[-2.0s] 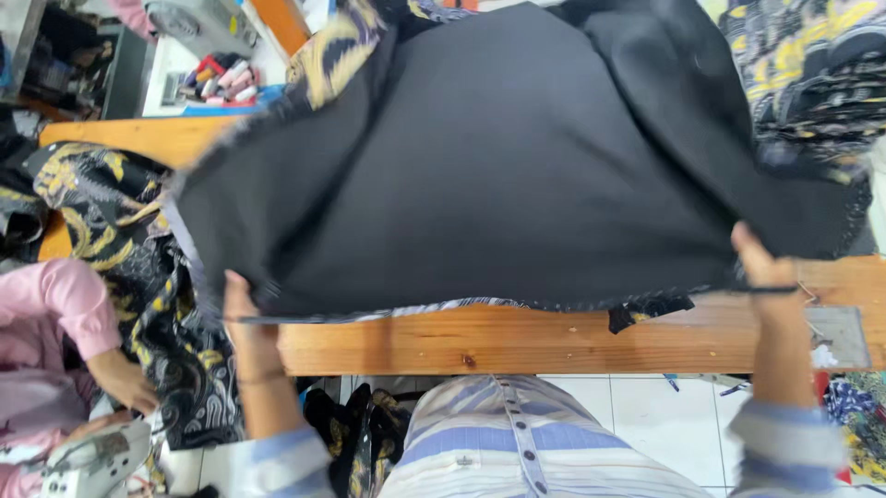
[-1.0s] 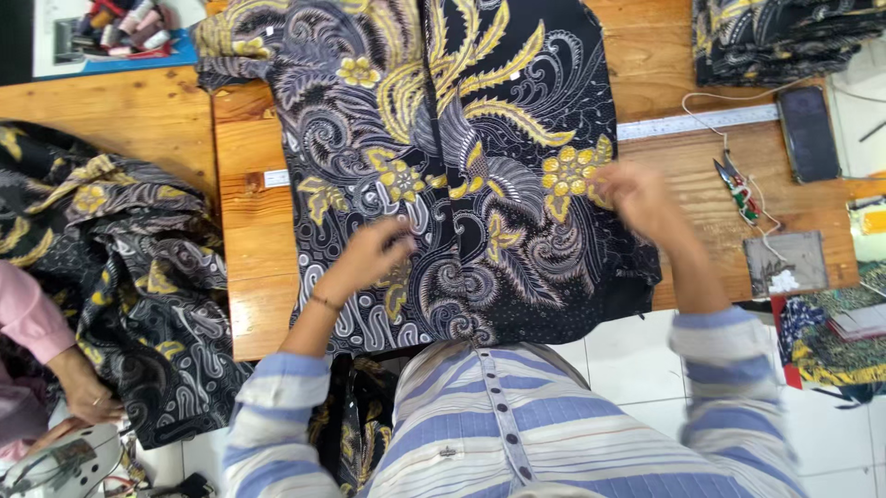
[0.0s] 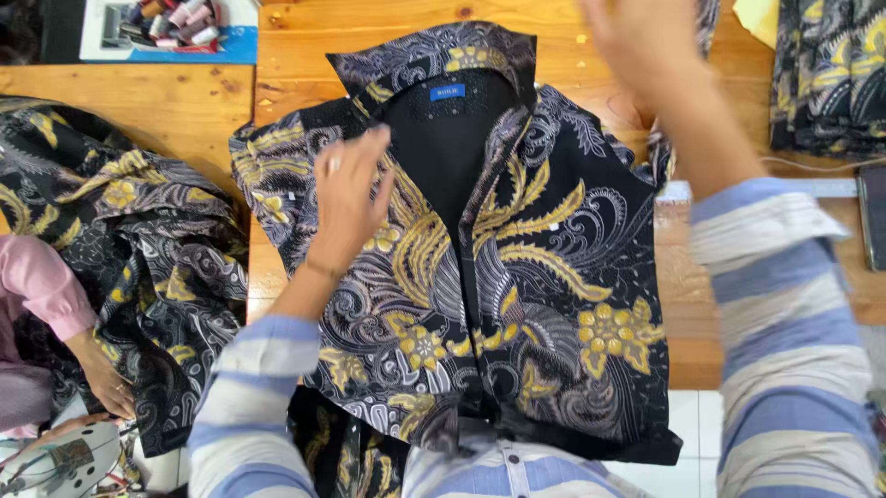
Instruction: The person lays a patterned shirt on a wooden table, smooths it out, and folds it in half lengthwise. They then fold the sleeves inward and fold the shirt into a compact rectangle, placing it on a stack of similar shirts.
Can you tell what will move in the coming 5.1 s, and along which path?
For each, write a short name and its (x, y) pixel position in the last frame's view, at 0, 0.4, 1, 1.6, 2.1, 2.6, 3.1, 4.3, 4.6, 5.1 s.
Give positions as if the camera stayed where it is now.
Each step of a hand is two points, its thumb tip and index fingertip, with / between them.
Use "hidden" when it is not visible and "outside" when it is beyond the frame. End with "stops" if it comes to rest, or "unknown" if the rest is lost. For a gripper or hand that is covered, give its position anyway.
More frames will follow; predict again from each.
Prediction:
black and yellow batik shirt: (464, 263) (486, 266) (511, 163) (550, 220) (543, 241) (525, 252) (534, 230) (516, 212) (523, 218) (517, 234)
left hand: (388, 180)/(379, 146) (393, 106)/(393, 105) unknown
right hand: (599, 18)/(620, 16) (578, 110)/(580, 95) (501, 175)/(529, 118) (564, 248)/(573, 222) (698, 339)/(715, 307) (567, 370)/(568, 340) (523, 280)/(532, 246) (501, 165)/(527, 134) (538, 141)/(535, 157) (539, 198)/(537, 196)

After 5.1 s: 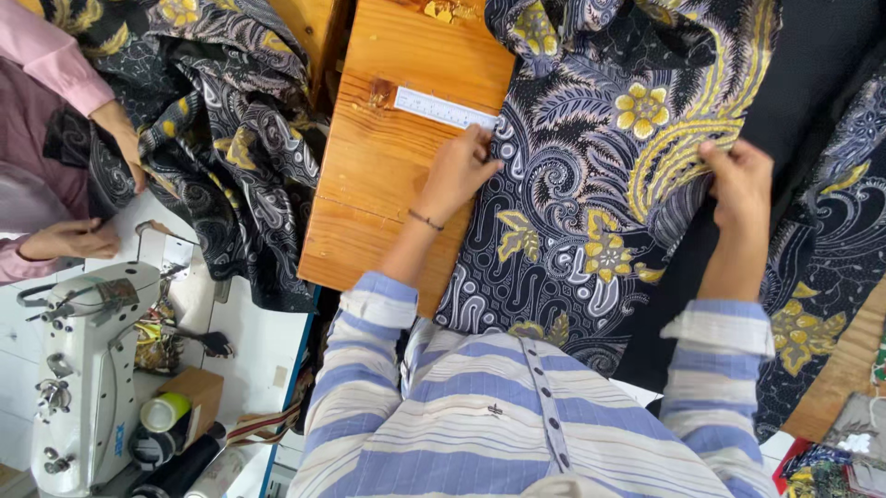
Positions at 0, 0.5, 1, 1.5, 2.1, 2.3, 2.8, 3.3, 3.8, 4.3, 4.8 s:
black and yellow batik shirt: (678, 187) (693, 230) (686, 233) (698, 198) (708, 158) (705, 163) (675, 183) (680, 190) (680, 191) (659, 193) (663, 203)
left hand: (501, 165)/(487, 138) (457, 318)/(453, 287) (543, 368)/(584, 313) (633, 157)/(647, 101) outside outside (685, 207)/(710, 148) (734, 172)/(714, 136) (788, 91)/(766, 87) (715, 148)/(718, 147) (670, 211)/(678, 171)
right hand: (709, 147)/(705, 144) (621, 365)/(612, 358) (633, 377)/(643, 372) (665, 135)/(709, 93) outside (741, 45)/(769, 29) (763, 314)/(785, 317) (642, 321)/(667, 304) (670, 353)/(680, 352) (653, 340)/(685, 303) (623, 350)/(661, 317)

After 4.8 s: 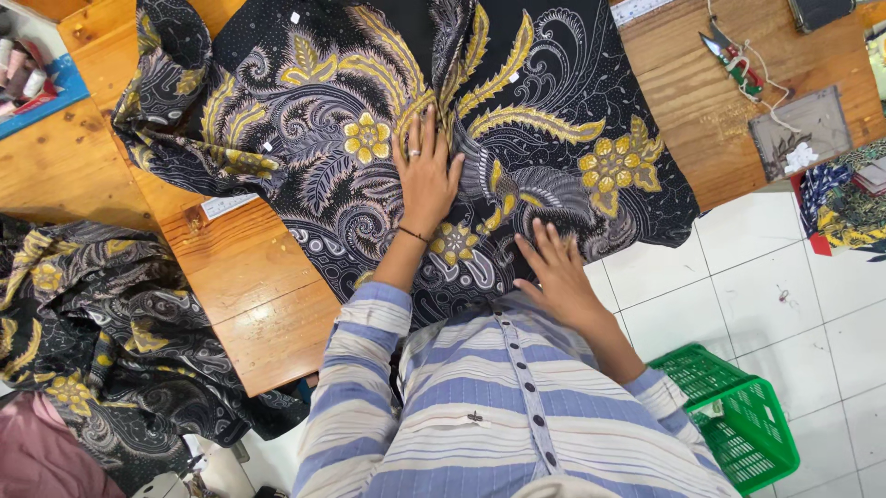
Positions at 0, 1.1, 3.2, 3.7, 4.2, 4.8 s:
black and yellow batik shirt: (443, 152) (465, 102) (456, 118) (456, 116) (455, 108) (447, 107)
left hand: (460, 151)/(439, 120) (424, 40)/(413, 38) unknown
right hand: (513, 278)/(515, 232) (557, 251)/(555, 261) (547, 254)/(554, 261) (538, 254)/(535, 260) (539, 259)/(535, 262) (545, 292)/(540, 291)

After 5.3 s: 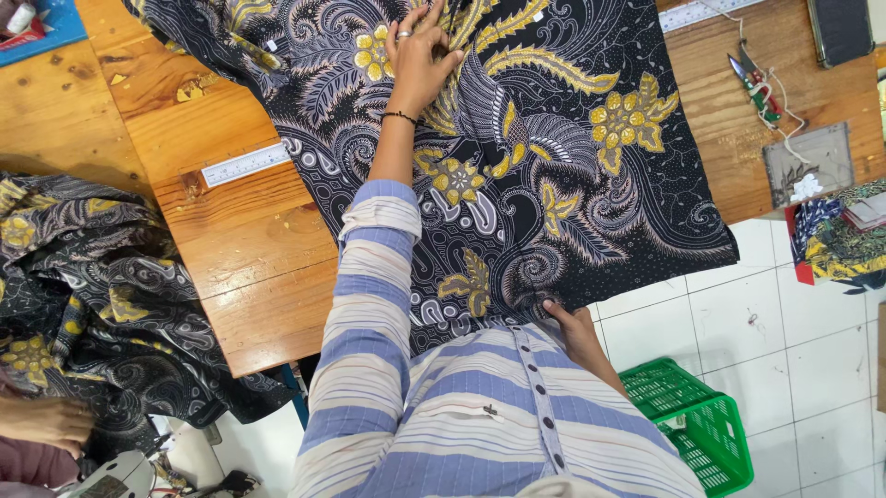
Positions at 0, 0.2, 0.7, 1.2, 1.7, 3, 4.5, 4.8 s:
black and yellow batik shirt: (471, 111) (470, 109) (472, 108) (457, 159) (455, 155) (454, 151) (466, 131) (473, 131)
left hand: (461, 53)/(444, 59) (461, 53)/(444, 58) (463, 50)/(443, 12) (515, 191)/(469, 140) (505, 206)/(465, 155) (501, 197)/(462, 150) (499, 73)/(508, 69) (506, 5)/(527, 7)
right hand: (547, 304)/(542, 301) (548, 303)/(543, 299) (548, 295)/(547, 283) (514, 281)/(514, 270) (617, 67)/(615, 77) (694, 101)/(691, 101) outside/(487, 1) outside

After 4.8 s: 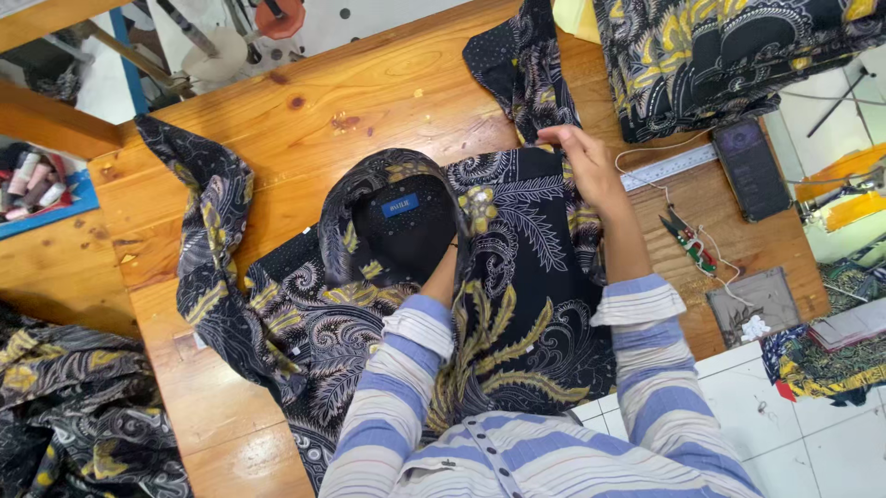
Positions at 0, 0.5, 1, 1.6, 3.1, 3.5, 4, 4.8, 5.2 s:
black and yellow batik shirt: (436, 339) (440, 328) (434, 348) (431, 342) (439, 341) (438, 337) (433, 335) (410, 312) (403, 301)
left hand: (468, 207)/(487, 203) (386, 170)/(424, 152) (352, 261)/(347, 232) (384, 218)/(373, 202) (458, 284)/(430, 244) (432, 268)/(423, 234) (374, 421)/(327, 410) (293, 352)/(235, 354) (293, 347)/(241, 348)
right hand: (555, 135)/(538, 136) (529, 141)/(541, 144) (486, 267)/(465, 239) (407, 248)/(406, 241) (484, 235)/(488, 200) (430, 271)/(430, 228) (427, 363)/(429, 313) (387, 305)/(392, 261) (383, 302)/(385, 261)

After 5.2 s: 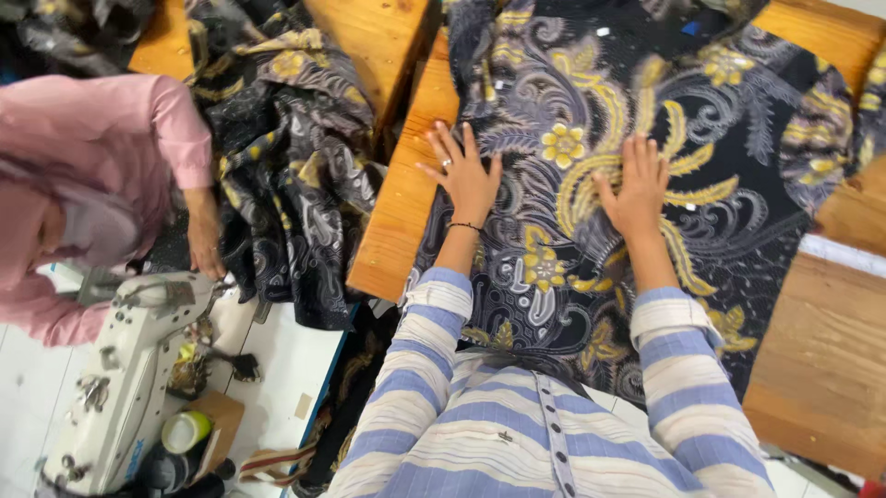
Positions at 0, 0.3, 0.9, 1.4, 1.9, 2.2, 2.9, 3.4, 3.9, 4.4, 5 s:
black and yellow batik shirt: (609, 194) (553, 193) (556, 194) (564, 246) (571, 245) (571, 245) (571, 245) (571, 245) (571, 245) (561, 248) (562, 244)
red and green thread snips: outside outside outside outside outside outside (690, 327) (732, 316) (792, 270) (724, 255) (705, 259)
left hand: (501, 161)/(468, 131) (593, 196)/(580, 148) (597, 197)/(586, 149) (592, 287)/(577, 239) (601, 287)/(585, 239) (619, 282)/(629, 244) (675, 286)/(668, 269) (678, 284)/(671, 268) (678, 281)/(664, 272) (665, 289)/(654, 286) (667, 293)/(655, 289)
right hand: (592, 182)/(624, 148) (624, 169)/(637, 150) (680, 209)/(734, 200) (698, 328)/(736, 316) outside outside (768, 314)/(773, 320) (728, 327)/(729, 318) (779, 276)/(780, 242) (708, 275)/(714, 267) (686, 281)/(704, 281)

